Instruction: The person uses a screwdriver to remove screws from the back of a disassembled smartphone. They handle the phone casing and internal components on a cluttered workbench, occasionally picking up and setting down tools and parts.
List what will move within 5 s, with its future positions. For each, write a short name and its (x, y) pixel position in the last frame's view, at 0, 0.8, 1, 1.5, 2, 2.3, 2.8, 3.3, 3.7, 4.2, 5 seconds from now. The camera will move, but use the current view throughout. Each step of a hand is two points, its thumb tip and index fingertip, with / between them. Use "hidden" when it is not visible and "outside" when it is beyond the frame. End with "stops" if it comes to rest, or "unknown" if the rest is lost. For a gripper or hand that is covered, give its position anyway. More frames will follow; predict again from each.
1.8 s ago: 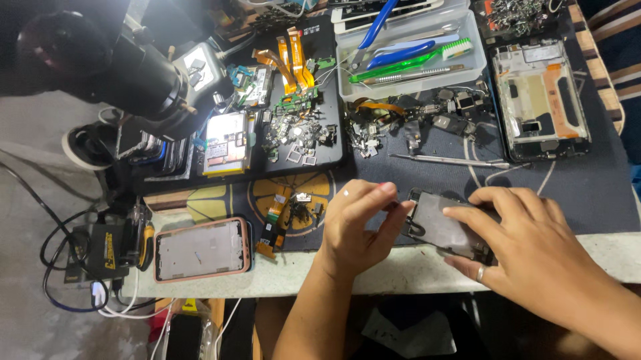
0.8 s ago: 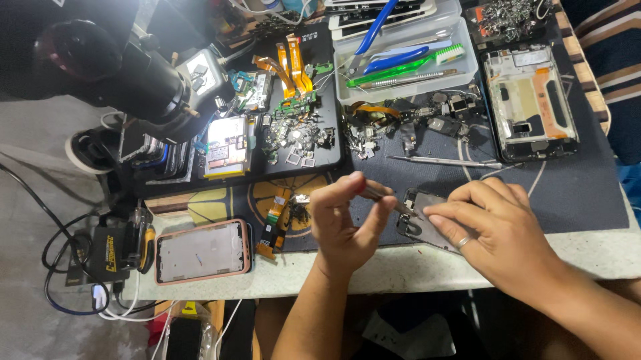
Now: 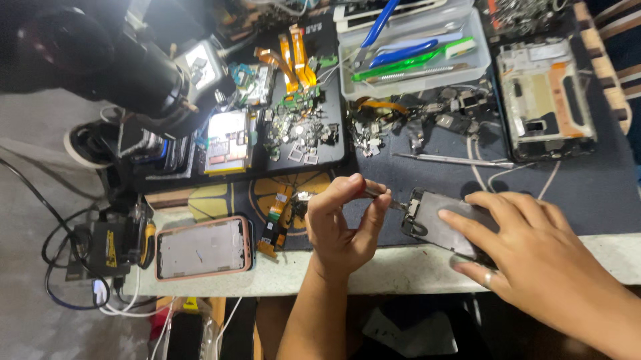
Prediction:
red-capped precision screwdriver: (377, 194) (384, 196) (384, 194) (386, 195) (386, 192) (385, 191) (390, 193) (391, 200) (397, 195) (398, 195) (406, 199)
left hand: (386, 195)/(356, 178) (398, 198)/(378, 183) (399, 196)/(380, 184) (402, 197)/(385, 185) (401, 195)/(381, 178) (398, 193)/(379, 176) (395, 197)/(384, 180) (403, 208)/(389, 189) (402, 206)/(391, 181) (406, 203)/(396, 180) (412, 205)/(400, 182)
right hand: (456, 265)/(444, 209) (460, 274)/(444, 220) (462, 273)/(443, 219) (463, 275)/(445, 220) (462, 275)/(446, 219) (464, 277)/(446, 221) (464, 275)/(447, 220) (462, 273)/(446, 220) (466, 277)/(447, 223) (466, 277)/(451, 225) (466, 270)/(451, 220)

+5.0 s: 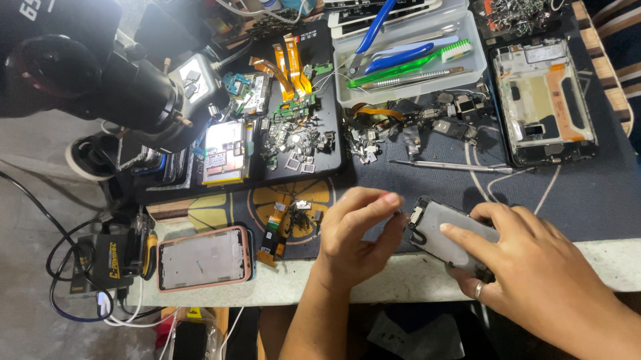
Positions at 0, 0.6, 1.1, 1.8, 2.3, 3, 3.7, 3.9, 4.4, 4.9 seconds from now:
red-capped precision screwdriver: (399, 210) (389, 210) (381, 207) (400, 216) (373, 210) (386, 210) (388, 214) stops
left hand: (406, 215)/(391, 194) (402, 210)/(382, 193) (392, 214)/(354, 192) (411, 227)/(376, 202) (385, 209)/(351, 199) (396, 211)/(376, 203) (401, 212)/(382, 208) (402, 214)/(384, 209) stops
right hand: (465, 279)/(450, 227) (458, 275)/(445, 224) (453, 268)/(448, 221) (448, 246)/(444, 228) (468, 285)/(458, 218) stops

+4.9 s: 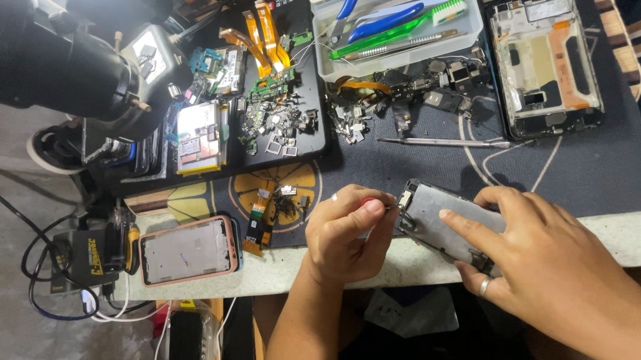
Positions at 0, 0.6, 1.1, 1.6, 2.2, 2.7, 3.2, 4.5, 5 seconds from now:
red-capped precision screwdriver: (382, 205) (380, 201) (385, 198) (385, 200) (382, 201) (397, 194) (400, 197) (376, 197) (383, 199)
left hand: (395, 204)/(376, 200) (397, 199)/(374, 195) (394, 201)/(376, 190) (400, 203)/(379, 191) (406, 207)/(382, 190) (405, 204)/(386, 183) (408, 206)/(387, 181) (394, 200)/(360, 187) (396, 200)/(362, 185)

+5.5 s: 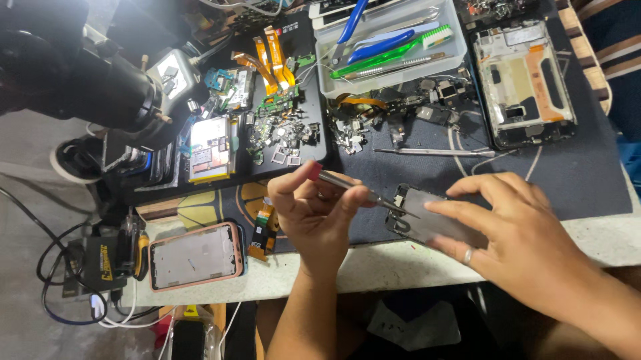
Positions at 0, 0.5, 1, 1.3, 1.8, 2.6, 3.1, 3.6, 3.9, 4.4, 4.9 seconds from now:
red-capped precision screwdriver: (357, 190) (366, 199) (356, 193) (323, 186) (321, 185) (321, 189) (313, 230) (328, 239) (333, 238) stops
phone screen assembly with gray backplate: (441, 223) (443, 224) (436, 223) (440, 230) (424, 224) (429, 231) (430, 235) (423, 231) stops
left hand: (359, 191)/(313, 166) (372, 203)/(326, 174) (362, 199)/(317, 176) (336, 181)/(299, 185) (338, 180)/(306, 183) (341, 186)/(306, 188) (316, 237)/(269, 233) (337, 247)/(293, 248) (345, 246)/(300, 244) stops
right hand: (438, 249)/(433, 206) (438, 231)/(431, 216) (432, 227)/(422, 209) (405, 220)/(403, 192) (393, 221)/(396, 200) (401, 231)/(403, 208) (420, 241)/(392, 217) (431, 255)/(392, 233) (424, 269)/(387, 239) (419, 278)/(386, 240) (418, 278)/(388, 241)

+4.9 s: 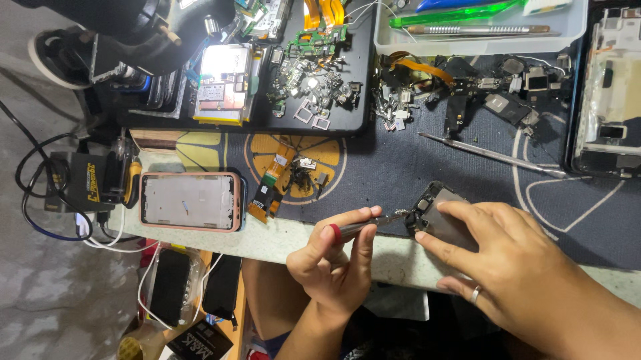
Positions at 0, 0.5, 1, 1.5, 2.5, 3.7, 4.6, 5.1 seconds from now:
phone screen assembly with gray backplate: (458, 233) (461, 240) (461, 236) (467, 235) (484, 237) stops
small square earpiece speaker: (423, 205) (427, 208) (430, 211) (433, 214) (443, 214) (481, 178) (470, 185) (468, 190)
right hand: (443, 282)/(421, 236) (456, 220)/(421, 192) (439, 213)/(435, 196) (487, 237)/(444, 210) (454, 222)/(453, 204) (496, 171)/(478, 161) (482, 185)/(473, 172) (481, 193)/(478, 163)

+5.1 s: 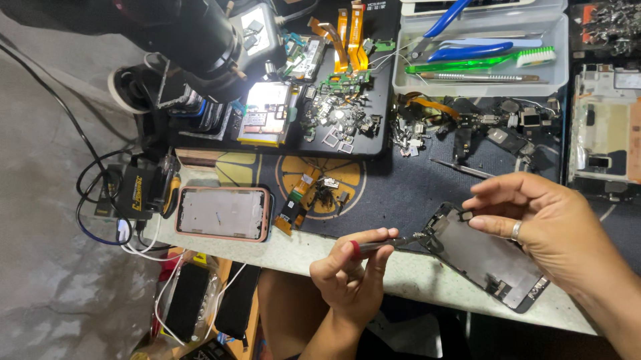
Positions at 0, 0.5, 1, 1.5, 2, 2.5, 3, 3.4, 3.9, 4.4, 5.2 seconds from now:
phone screen assembly with gray backplate: (484, 257) (484, 257) (484, 257) (484, 257) (484, 257) (471, 259) (467, 257) (465, 255) (462, 253) (457, 249) (456, 250)
small square earpiece speaker: (466, 215) (466, 214) (394, 141) hidden hidden hidden hidden hidden hidden hidden hidden
left hand: (388, 253)/(348, 245) (386, 251)/(348, 243) (390, 248)/(350, 238) (391, 249)/(351, 238) (378, 243)/(339, 232) (380, 248)/(339, 239) (383, 248)/(347, 241) (386, 248)/(353, 242) (383, 251)/(352, 249) (381, 250)/(350, 243) (380, 250)/(349, 242)
right hand: (479, 222)/(476, 196) (478, 222)/(478, 186) (401, 150)/(404, 118) (410, 126)/(411, 111) (459, 244)/(444, 214) (488, 261)/(439, 232) (488, 273)/(434, 247) (469, 277)/(428, 250) (464, 284)/(434, 238) (467, 284)/(432, 244) (469, 289)/(440, 250)

